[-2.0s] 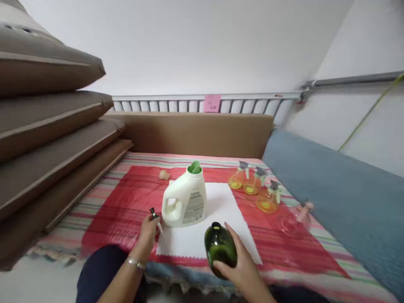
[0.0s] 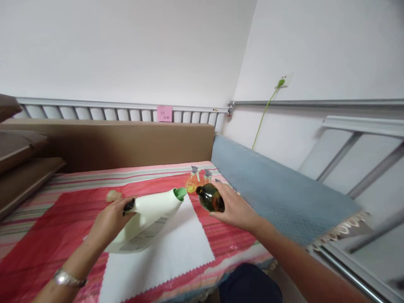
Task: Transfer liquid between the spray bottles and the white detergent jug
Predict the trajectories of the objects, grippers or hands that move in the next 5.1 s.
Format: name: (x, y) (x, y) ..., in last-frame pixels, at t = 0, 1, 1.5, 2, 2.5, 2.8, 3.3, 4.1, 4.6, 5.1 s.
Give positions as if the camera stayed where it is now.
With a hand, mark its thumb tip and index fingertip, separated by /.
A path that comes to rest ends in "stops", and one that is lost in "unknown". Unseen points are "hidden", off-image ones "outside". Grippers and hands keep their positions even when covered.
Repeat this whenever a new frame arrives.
white detergent jug: (146, 221) (149, 222) (149, 222) (149, 222) (148, 223) (147, 224) (146, 226) (131, 221) (135, 214) (133, 215)
dark green bottle: (211, 198) (200, 190) (199, 189) (198, 188) (196, 184) (196, 182) (197, 182) (193, 229) (188, 253) (168, 274)
black pump head with tube: (129, 205) (134, 207) (136, 206) (137, 206) (138, 206) (138, 207) (138, 209) (99, 219) (103, 220) (51, 235)
left hand: (133, 210)/(133, 199) (136, 211)/(139, 199) (137, 211)/(141, 200) (138, 210)/(141, 200) (138, 211)/(142, 201) (137, 211)/(142, 201) (136, 213)/(141, 202) (113, 216)/(107, 210) (119, 217)/(115, 212) (70, 220)/(72, 214)
right hand: (211, 210)/(209, 182) (207, 198)/(192, 182) (209, 195)/(190, 183) (206, 193)/(188, 184) (198, 193)/(187, 187) (191, 195)/(182, 188) (193, 199)/(181, 192) (191, 230)/(199, 208) (187, 262)/(193, 227) (169, 296)/(172, 243)

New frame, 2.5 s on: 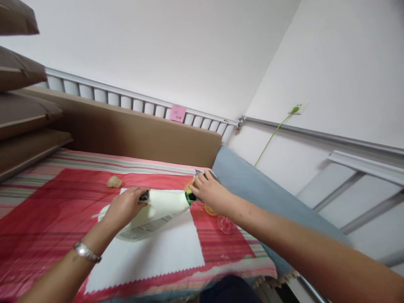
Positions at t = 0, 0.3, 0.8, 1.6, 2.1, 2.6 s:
white detergent jug: (153, 214) (152, 214) (151, 216) (139, 209) (143, 203) (141, 203)
dark green bottle: (205, 187) (205, 184) (206, 185) (193, 229) (184, 252) (163, 267)
black pump head with tube: (144, 196) (144, 197) (144, 199) (105, 201) (108, 202) (66, 205)
left hand: (144, 201)/(148, 192) (143, 201)/(148, 192) (141, 202)/(147, 193) (119, 200)/(113, 193) (124, 202)/(119, 197) (86, 194)/(86, 189)
right hand: (204, 196)/(195, 188) (198, 197)/(190, 188) (200, 200)/(188, 191) (193, 230)/(200, 211) (183, 260)/(191, 228) (162, 289)/(170, 239)

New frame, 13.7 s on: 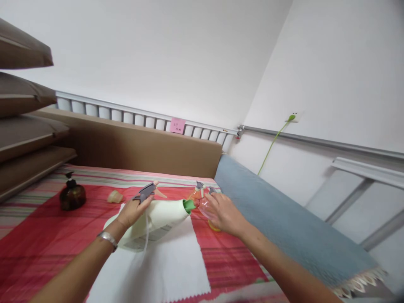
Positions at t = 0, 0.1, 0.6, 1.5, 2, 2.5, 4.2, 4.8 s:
white detergent jug: (155, 223) (154, 223) (154, 223) (153, 224) (153, 224) (154, 225) (125, 228) (135, 221)
clear pink bottle: (208, 208) (208, 207) (207, 204) (208, 203) (208, 202) (208, 201) (203, 243) (195, 261)
gray and pink spray head: (147, 192) (147, 192) (148, 192) (150, 192) (151, 192) (154, 192) (91, 204) (82, 200)
left hand: (152, 196)/(153, 200) (152, 196)/(154, 200) (152, 196)/(154, 196) (155, 196)/(157, 197) (156, 196)/(158, 188) (158, 197)/(161, 194) (104, 203)/(111, 203) unknown
right hand: (214, 214)/(205, 196) (214, 213)/(204, 196) (217, 211)/(202, 195) (218, 207)/(201, 194) (217, 208)/(200, 194) (213, 206)/(198, 195) (202, 248)/(208, 220) unknown

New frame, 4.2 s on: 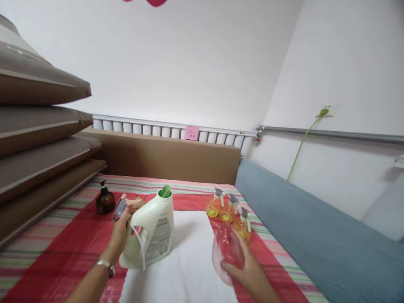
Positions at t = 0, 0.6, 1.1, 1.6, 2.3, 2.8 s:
white detergent jug: (151, 231) (157, 224) (161, 220) stops
clear pink bottle: (227, 253) (218, 275) (211, 294) (178, 301) outside (174, 302)
gray and pink spray head: (121, 208) (115, 204) (110, 201) (132, 216) (170, 257) (173, 255)

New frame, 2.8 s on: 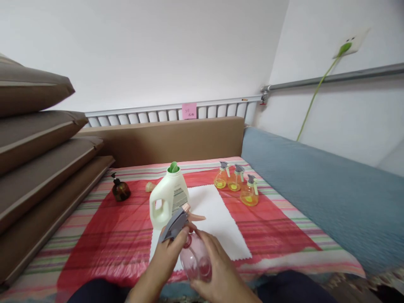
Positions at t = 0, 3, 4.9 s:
clear pink bottle: (196, 258) (112, 202) (112, 202)
gray and pink spray head: (178, 223) (102, 186) (102, 186)

